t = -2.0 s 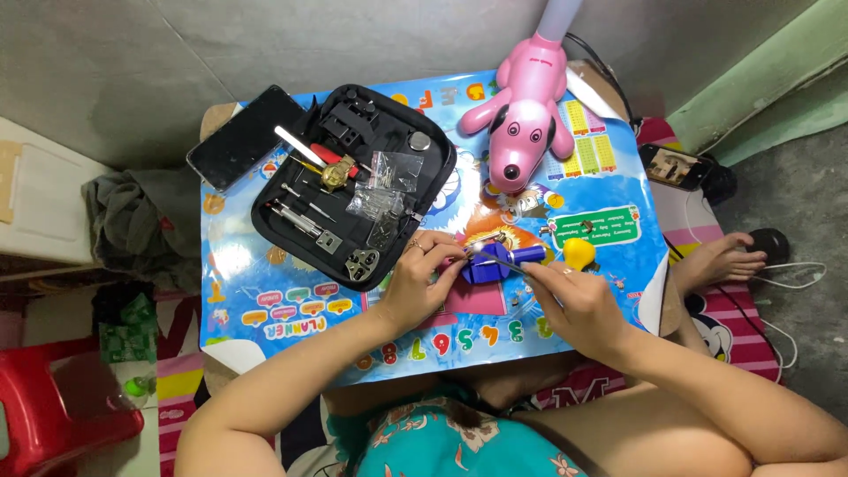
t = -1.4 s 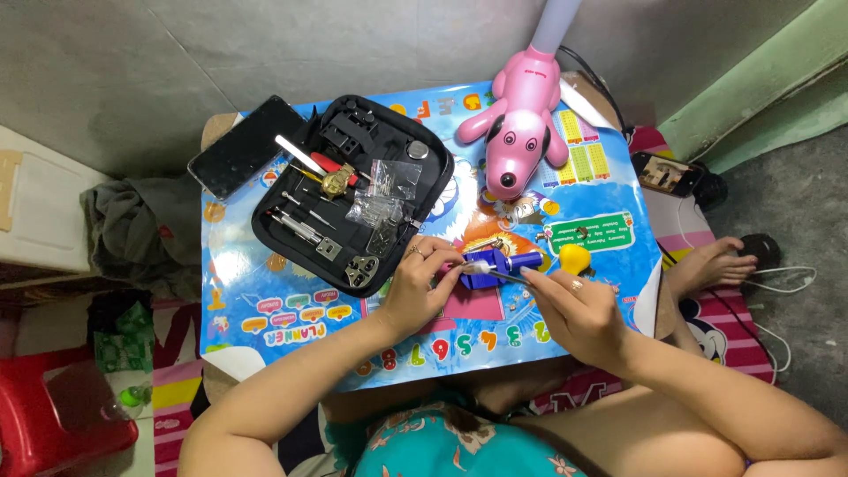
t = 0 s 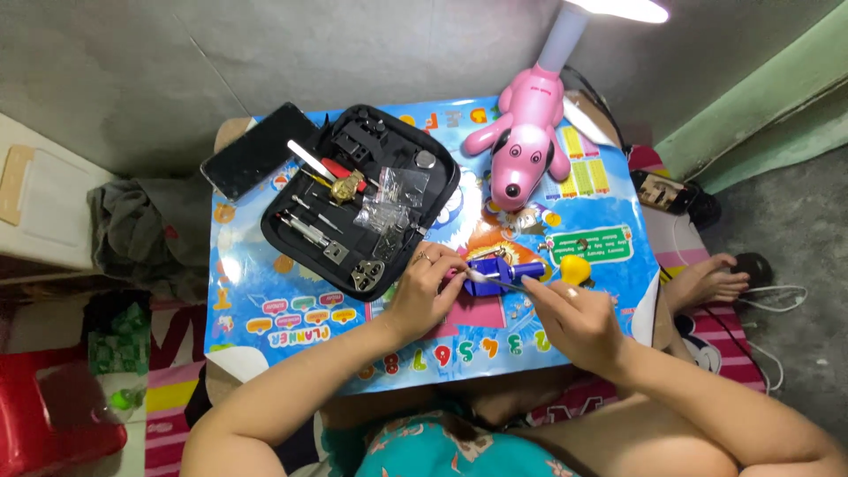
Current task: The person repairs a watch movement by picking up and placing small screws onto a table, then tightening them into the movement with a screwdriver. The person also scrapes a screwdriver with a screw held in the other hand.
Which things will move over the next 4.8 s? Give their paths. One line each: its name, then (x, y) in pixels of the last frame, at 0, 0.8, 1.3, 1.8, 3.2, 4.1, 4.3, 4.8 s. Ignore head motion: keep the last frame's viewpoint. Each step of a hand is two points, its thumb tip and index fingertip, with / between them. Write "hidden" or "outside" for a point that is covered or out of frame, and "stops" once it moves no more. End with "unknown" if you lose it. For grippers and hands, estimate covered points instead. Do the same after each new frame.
small watchmaker's hammer with white tip: (510, 286) (519, 278) (510, 283) (517, 269) (538, 275) (537, 309) (521, 272) (520, 268)
small gold metal watch band piece: (465, 272) (465, 265) (465, 269) (465, 261) (523, 287) (525, 289) (473, 256) (470, 252)
left hand: (465, 270)/(463, 269) (470, 268)/(466, 266) (470, 270)/(467, 267) (469, 269)/(467, 266) (515, 291)/(516, 287) (517, 292)/(520, 287) (483, 263)/(479, 261) (473, 256)/(469, 253)
right hand: (543, 288)/(525, 278) (552, 291)/(535, 282) (550, 289)/(530, 280) (550, 291)/(535, 277) (539, 302)/(542, 274) (544, 303)/(540, 283) (541, 283)/(531, 275) (557, 284)/(547, 277)

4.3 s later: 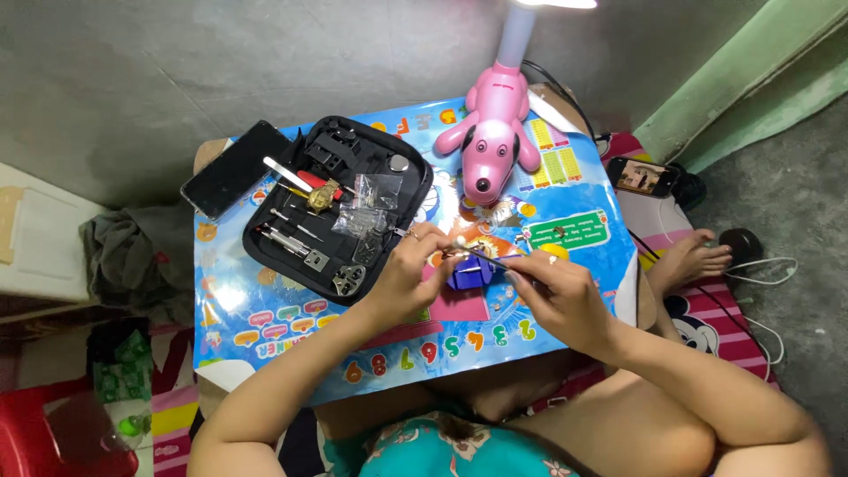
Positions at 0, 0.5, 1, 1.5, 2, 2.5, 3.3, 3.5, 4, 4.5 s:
small watchmaker's hammer with white tip: (493, 262) (491, 258) (505, 286) (509, 283) (516, 229) (560, 253) (558, 272) (545, 258) (578, 233) (468, 244)
small gold metal watch band piece: (448, 252) (444, 249) (459, 251) (479, 254) (505, 258) (525, 282) (530, 294) (524, 281) (533, 273) (477, 257)
left hand: (458, 258)/(454, 256) (447, 252)/(443, 249) (448, 257)/(445, 256) (446, 262)/(442, 260) (496, 257)/(492, 261) (520, 278)/(515, 288) (525, 274)/(523, 285) (515, 265)/(517, 280) (525, 265)/(527, 275) (468, 260)/(467, 252)
right hand: (513, 271)/(503, 264) (528, 271)/(517, 264) (538, 290)/(524, 278) (551, 300)/(534, 286) (514, 262)/(507, 275) (535, 286)/(528, 305) (541, 286)/(533, 310) (537, 281)/(531, 306) (559, 263)/(546, 265) (486, 264)/(472, 257)

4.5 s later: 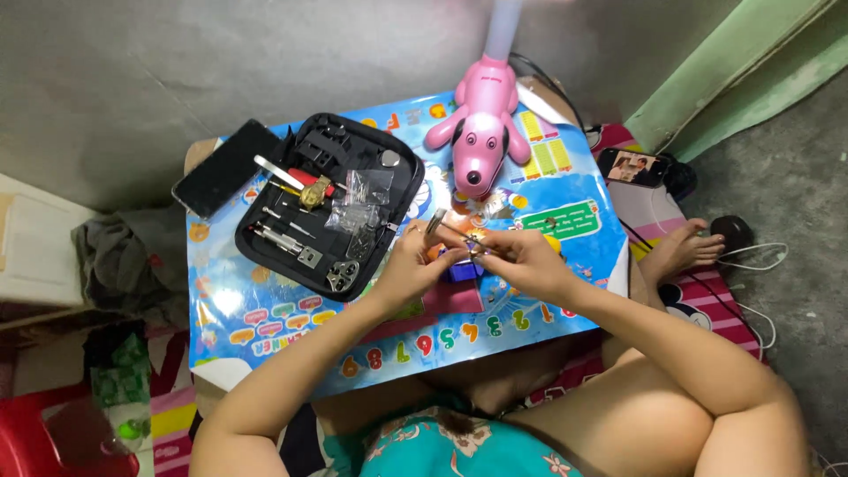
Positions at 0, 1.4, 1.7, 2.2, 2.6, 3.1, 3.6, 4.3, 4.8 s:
small watchmaker's hammer with white tip: (464, 238) (483, 254) (481, 260) (473, 264) (475, 252) (476, 261) (474, 263) (477, 259) (483, 262)
small gold metal watch band piece: (473, 252) (442, 255) stops
left hand: (464, 255)/(463, 246) (439, 259)/(439, 256) stops
right hand: (482, 258)/(468, 251) (506, 266)/(492, 262) (508, 271)/(494, 265) (505, 275)/(489, 264) (515, 275)/(493, 259) (503, 276)/(489, 262) (502, 271)/(485, 258) (511, 274)/(490, 258) (510, 274)/(488, 258)

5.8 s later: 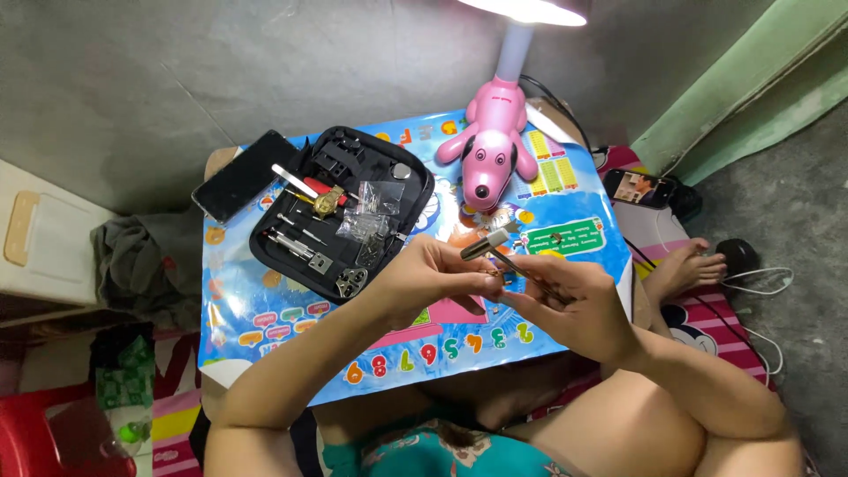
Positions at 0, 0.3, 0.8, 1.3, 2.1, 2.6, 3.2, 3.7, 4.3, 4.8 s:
small watchmaker's hammer with white tip: (504, 260) (516, 261) (516, 275) (520, 298) (498, 288) (517, 243) (505, 243) (542, 298) (512, 248) (484, 272)
small gold metal watch band piece: (500, 280) (507, 280) (512, 283) (513, 279) (492, 255) (471, 219) (468, 220) (466, 226) (462, 243) (451, 263)
left hand: (493, 286)/(498, 275) (499, 280)/(511, 272) (503, 282)/(514, 271) (504, 284)/(514, 273) (490, 270)/(495, 253) (468, 234)/(471, 223) (467, 235)/(464, 225) (465, 238)/(465, 228) (463, 249)/(461, 244) (450, 265)/(450, 259)
right hand: (510, 293)/(506, 262) (515, 292)/(512, 270) (519, 287)/(514, 269) (523, 289)/(516, 278) (515, 279)/(508, 257) (550, 273)/(543, 250) (553, 272)/(552, 254) (558, 282)/(548, 260) (537, 256)/(524, 249) (508, 280)/(499, 269)

